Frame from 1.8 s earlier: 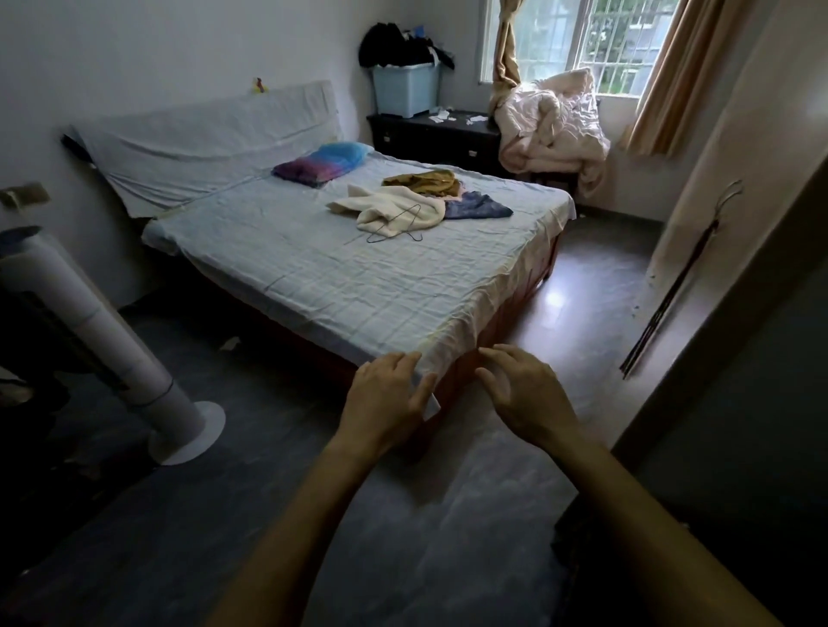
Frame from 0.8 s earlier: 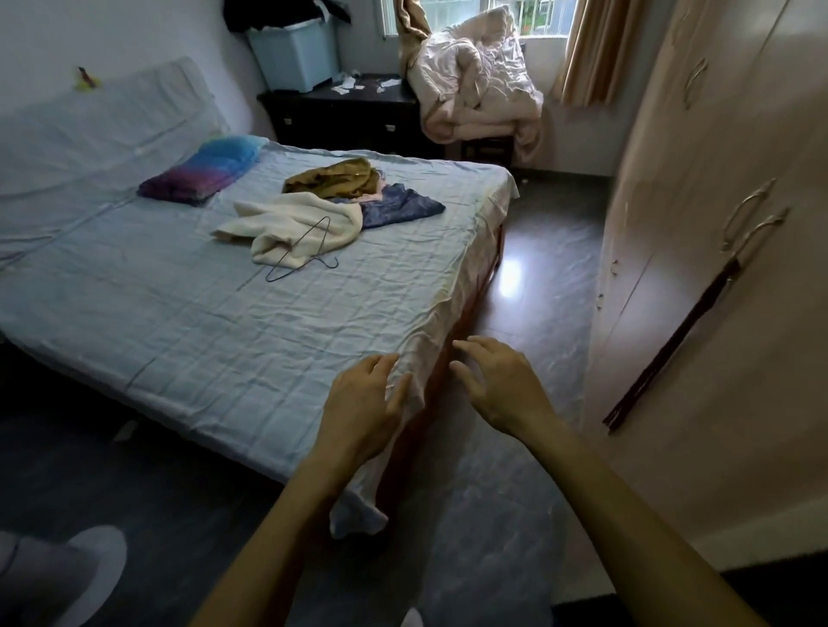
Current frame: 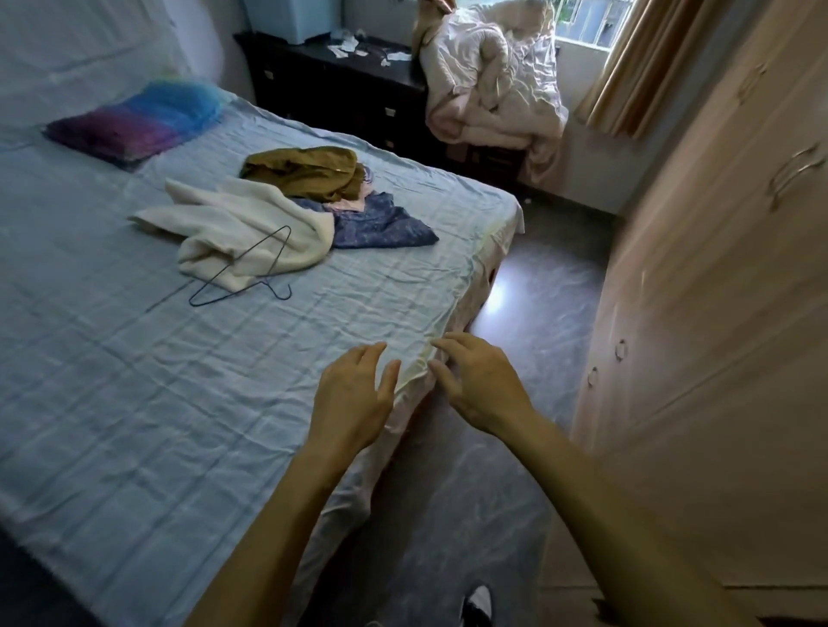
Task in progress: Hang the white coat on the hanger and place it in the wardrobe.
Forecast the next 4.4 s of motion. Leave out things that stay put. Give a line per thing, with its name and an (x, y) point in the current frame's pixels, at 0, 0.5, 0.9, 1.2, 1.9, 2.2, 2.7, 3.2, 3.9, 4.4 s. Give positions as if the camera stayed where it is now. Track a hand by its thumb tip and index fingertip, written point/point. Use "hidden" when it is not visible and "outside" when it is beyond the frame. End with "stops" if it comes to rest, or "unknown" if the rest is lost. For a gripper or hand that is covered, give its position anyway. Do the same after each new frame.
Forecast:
white coat: (239, 230) (239, 230) (239, 230) (239, 230) (239, 230) (239, 230) (239, 230) (239, 230) (251, 221) (298, 149)
left hand: (397, 361)/(381, 344) (474, 256)/(454, 248) (462, 212)/(442, 210) (429, 191)/(412, 192) (408, 163)/(391, 170) (398, 149)/(381, 159) (346, 179)/(334, 190) (315, 232)/(307, 237) (312, 236)/(295, 227) (295, 72)/(286, 65)
right hand: (431, 361)/(434, 340) (500, 249)/(495, 241) (479, 207)/(472, 202) (444, 187)/(436, 183) (413, 159)/(403, 162) (398, 149)/(388, 157) (353, 180)/(348, 184) (324, 241)/(305, 232) (319, 222)/(309, 219) (315, 37)/(309, 38)

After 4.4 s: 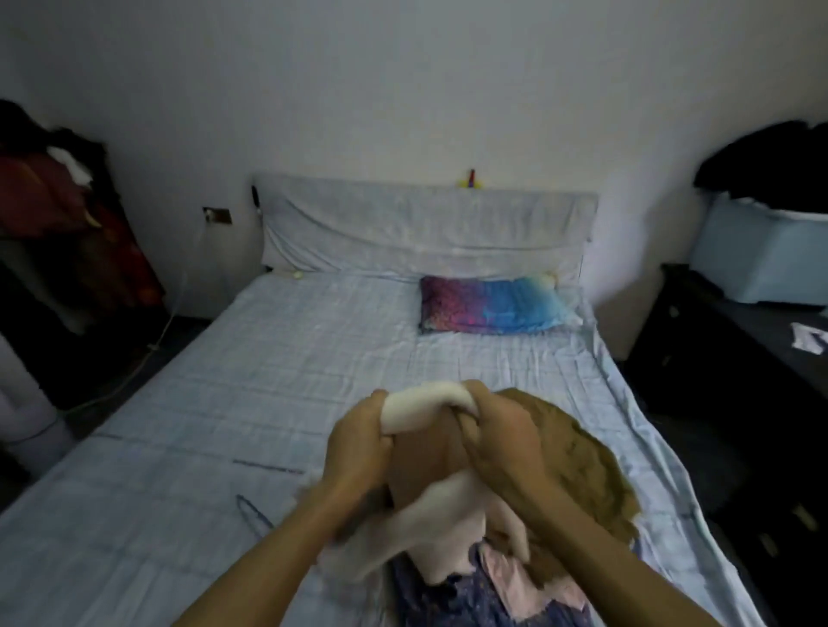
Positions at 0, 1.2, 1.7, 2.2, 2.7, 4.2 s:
white coat: (424, 478) (383, 483) (388, 489) (339, 568) outside outside
purple wire hanger: (256, 515) (256, 515) (256, 515) (256, 515) hidden (229, 581)
left hand: (390, 423)/(397, 402) (441, 294)/(441, 249) (350, 267)/(359, 207) (182, 351)/(225, 300) (135, 626)/(161, 601) outside
right hand: (455, 404)/(448, 396) (473, 266)/(470, 283) (447, 169)/(427, 225) (335, 423)/(355, 377) (228, 622)/(255, 594) (241, 584)/(254, 592)

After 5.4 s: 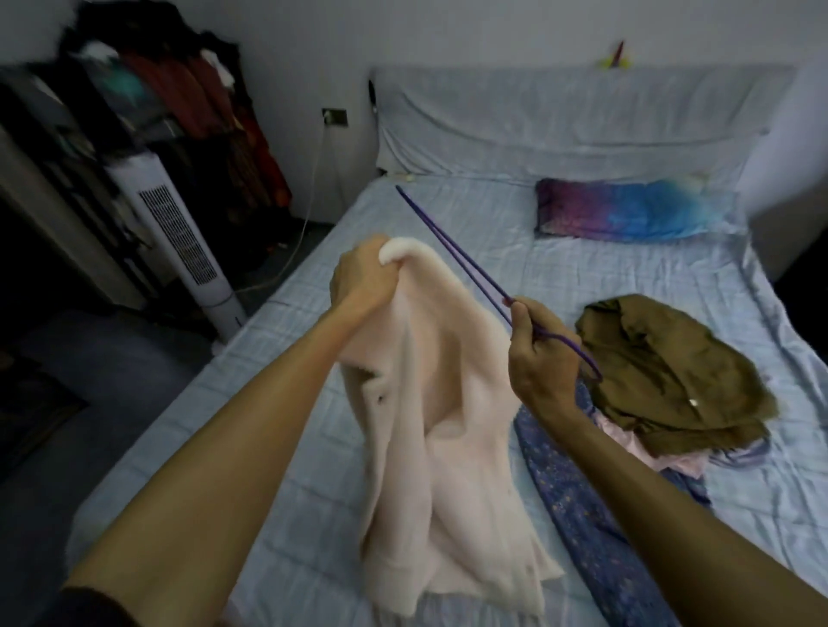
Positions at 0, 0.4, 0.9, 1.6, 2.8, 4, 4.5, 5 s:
white coat: (440, 427) (529, 383) (587, 429) (551, 423) (646, 362) (712, 365) (685, 330) (744, 211)
purple wire hanger: (498, 295) outside outside outside (783, 197) outside outside outside
left hand: (390, 253)/(394, 252) (460, 144)/(476, 132) (603, 137)/(607, 122) (674, 270)/(624, 233) (587, 162)/(573, 122) (710, 160)/(729, 106) (729, 82)/(734, 37) outside
right hand: (520, 305)/(505, 306) (725, 411)/(677, 407) (742, 359)/(710, 382) (766, 261)/(778, 244) outside outside (810, 187)/outside outside

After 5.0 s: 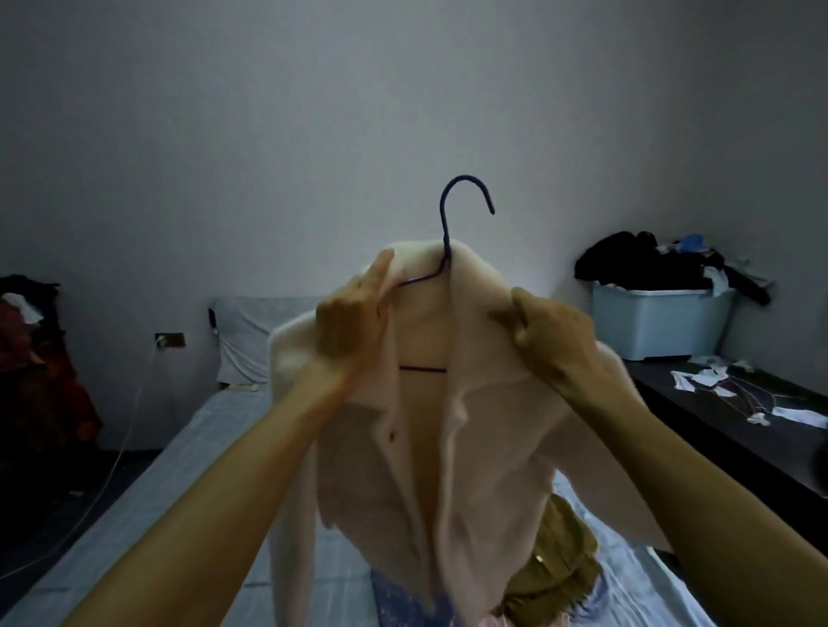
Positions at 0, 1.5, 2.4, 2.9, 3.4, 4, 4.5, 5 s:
white coat: (433, 427) (729, 585) hidden hidden hidden hidden hidden hidden
purple wire hanger: (433, 323) (731, 400) hidden hidden hidden hidden hidden hidden
left hand: (391, 279)/(389, 251) (699, 356)/(652, 367) unknown
right hand: (503, 305)/(517, 313) outside unknown

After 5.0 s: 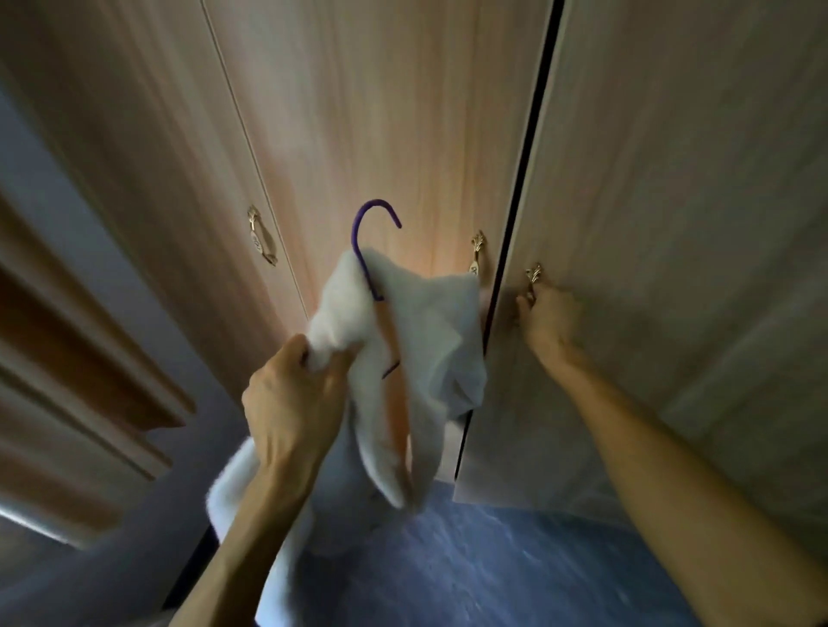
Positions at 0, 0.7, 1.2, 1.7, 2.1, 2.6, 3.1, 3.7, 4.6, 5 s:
white coat: (362, 407) (480, 556) outside outside outside (410, 470) (449, 409) (388, 591) outside outside
purple wire hanger: (386, 334) outside hidden hidden hidden (481, 560) (617, 306) hidden hidden hidden
wooden wardrobe door with brass handle: (653, 259) (775, 317) outside outside outside stops
wooden wardrobe door with brass handle: (388, 162) (388, 162) (388, 162) (388, 162) (388, 162) (388, 162) (391, 15) outside hidden hidden
left hand: (350, 341)/(317, 369) (517, 452)/(461, 501) outside outside (498, 550)/(424, 623) (388, 393)/(308, 428) (445, 317)/(372, 340) outside/(225, 571) unknown
right hand: (524, 297)/(530, 290) (660, 469)/(787, 421) outside outside (730, 320)/(731, 250) (516, 146)/(546, 114) (506, 84)/(541, 75) (446, 168)/(508, 112) outside outside

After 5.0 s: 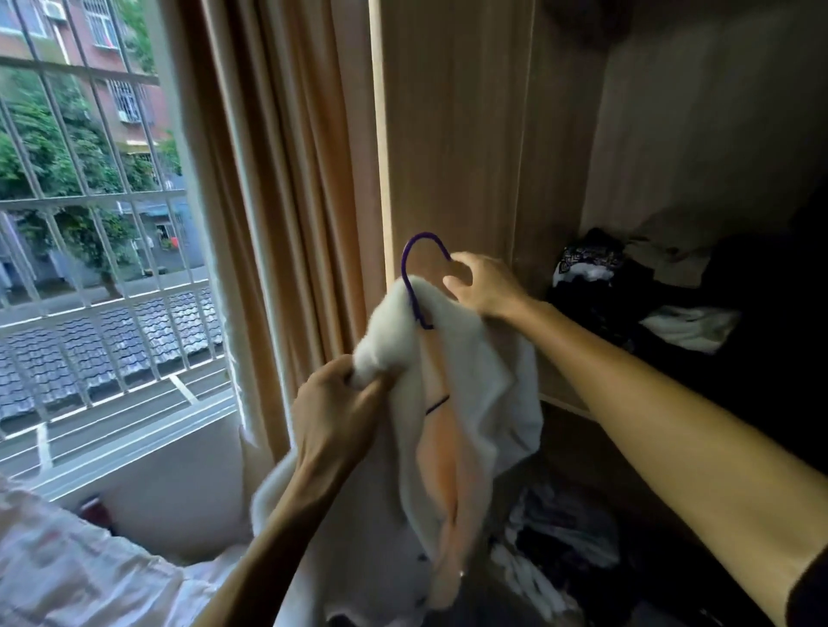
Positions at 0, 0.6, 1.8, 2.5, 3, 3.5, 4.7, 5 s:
white coat: (408, 459) (558, 375) outside outside outside outside stops
purple wire hanger: (432, 365) (643, 212) outside outside outside outside outside hidden
left hand: (397, 367)/(368, 391) (565, 205)/(538, 233) outside outside unknown
right hand: (445, 277)/(454, 255) (690, 233)/(692, 207) outside outside outside outside outside outside

